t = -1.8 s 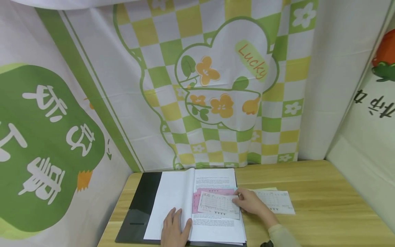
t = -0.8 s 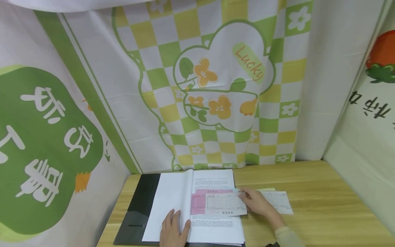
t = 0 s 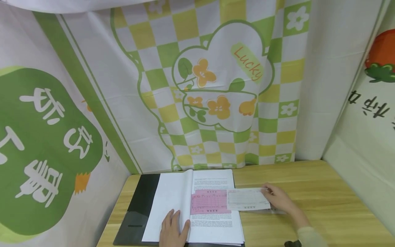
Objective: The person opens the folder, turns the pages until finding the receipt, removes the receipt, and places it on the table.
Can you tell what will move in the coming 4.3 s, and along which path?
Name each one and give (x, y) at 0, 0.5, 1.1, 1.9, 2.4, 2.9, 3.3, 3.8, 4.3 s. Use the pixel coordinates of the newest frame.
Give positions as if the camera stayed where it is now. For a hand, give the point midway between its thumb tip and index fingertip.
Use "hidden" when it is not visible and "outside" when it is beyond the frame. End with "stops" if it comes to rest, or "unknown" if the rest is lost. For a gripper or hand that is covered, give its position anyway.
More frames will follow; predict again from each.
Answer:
white receipt: (248, 199) (260, 200) (270, 203) stops
right hand: (262, 189) (274, 190) (284, 192) (284, 194) (284, 190) (256, 187) (233, 191) (226, 198) (227, 197)

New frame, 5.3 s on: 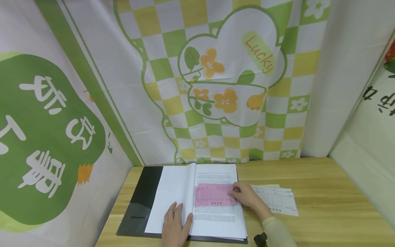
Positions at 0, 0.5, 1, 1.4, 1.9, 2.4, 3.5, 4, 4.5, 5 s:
pink receipt: (216, 196) (220, 194) (230, 192) (240, 193) (247, 194) (257, 197) (278, 199) stops
right hand: (232, 192) (237, 188) (247, 188) (256, 192) (264, 192) (275, 195) (299, 193) (276, 185) (251, 186) (238, 188)

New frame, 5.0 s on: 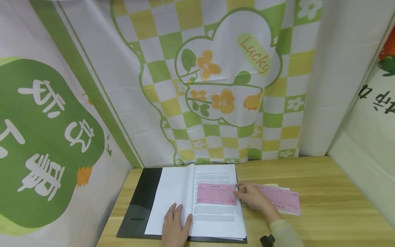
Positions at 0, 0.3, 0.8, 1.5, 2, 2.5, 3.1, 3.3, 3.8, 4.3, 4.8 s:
pink receipt: (217, 194) (217, 194) (217, 194) (216, 194) (217, 194) (220, 191) (238, 184) (241, 184) (253, 188) (267, 195) (272, 198)
right hand: (237, 188) (235, 189) (235, 189) (234, 191) (235, 191) (238, 188) (257, 183) (260, 184) (271, 188) (286, 196) (291, 198)

